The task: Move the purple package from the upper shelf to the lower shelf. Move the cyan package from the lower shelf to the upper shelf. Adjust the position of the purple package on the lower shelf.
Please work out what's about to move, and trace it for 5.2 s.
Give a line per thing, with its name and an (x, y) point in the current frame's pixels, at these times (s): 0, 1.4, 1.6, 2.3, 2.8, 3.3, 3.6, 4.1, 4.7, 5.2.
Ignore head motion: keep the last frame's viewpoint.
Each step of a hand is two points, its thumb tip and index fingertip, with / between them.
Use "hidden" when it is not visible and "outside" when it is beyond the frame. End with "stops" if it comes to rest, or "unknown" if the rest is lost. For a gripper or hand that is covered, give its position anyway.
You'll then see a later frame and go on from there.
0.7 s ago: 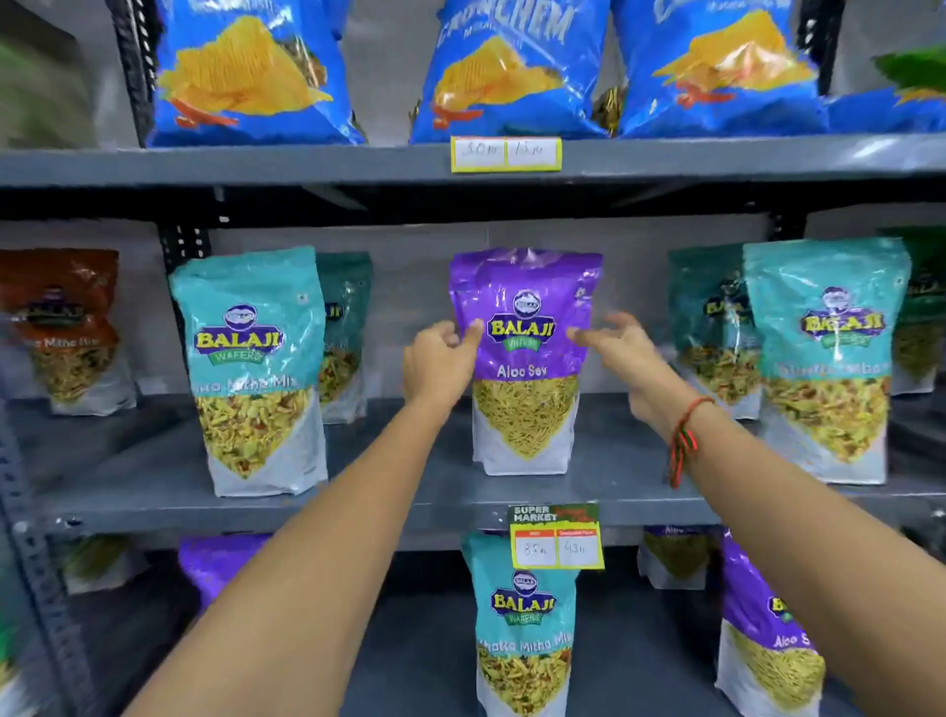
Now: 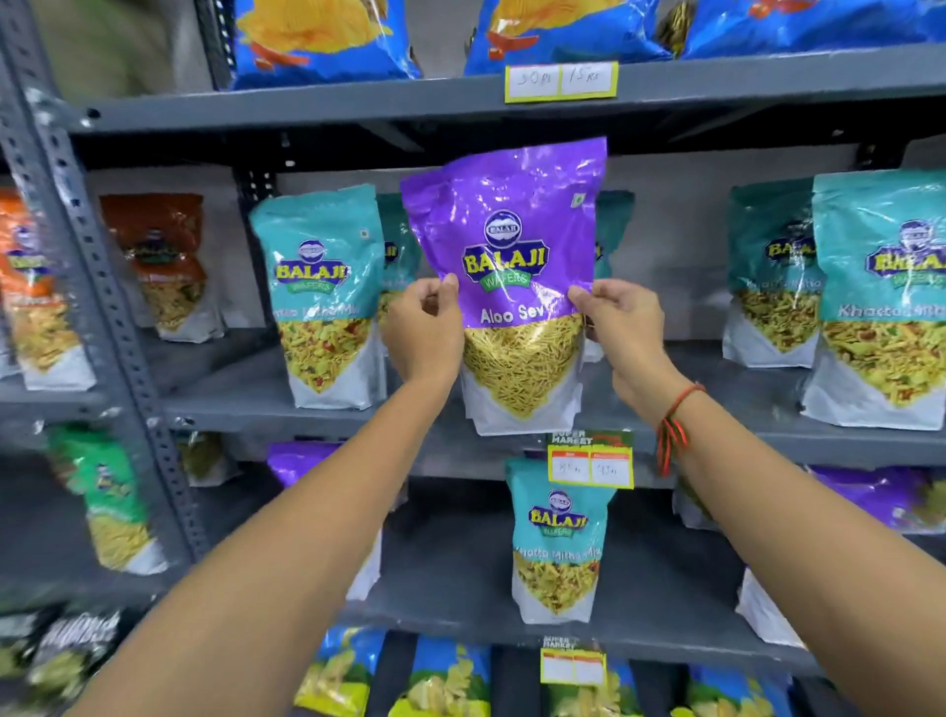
purple Balaji Aloo Sev package: (513, 293) (431, 525) (441, 522) stops
cyan Balaji Khatta Mitha Mix package: (559, 541) (559, 541) (559, 541) (560, 543) (559, 589) (574, 303) (555, 313) (553, 314) (580, 309) (591, 302)
left hand: (448, 273)/(454, 295) (395, 519)/(383, 519) (442, 507)/(434, 503) (522, 535)/(512, 563) (498, 559)/(497, 577) (516, 265)/(518, 291) (509, 274)/(511, 290) (545, 398)/(511, 372) (560, 396)/(526, 373) (410, 490)/(406, 488)
right hand: (570, 292)/(567, 300) (470, 535)/(469, 527) (499, 533)/(502, 522) (594, 537)/(606, 577) (612, 573)/(641, 630) (634, 275)/(660, 322) (606, 286)/(612, 327) (570, 402)/(585, 355) (589, 382)/(631, 334) (467, 509)/(475, 481)

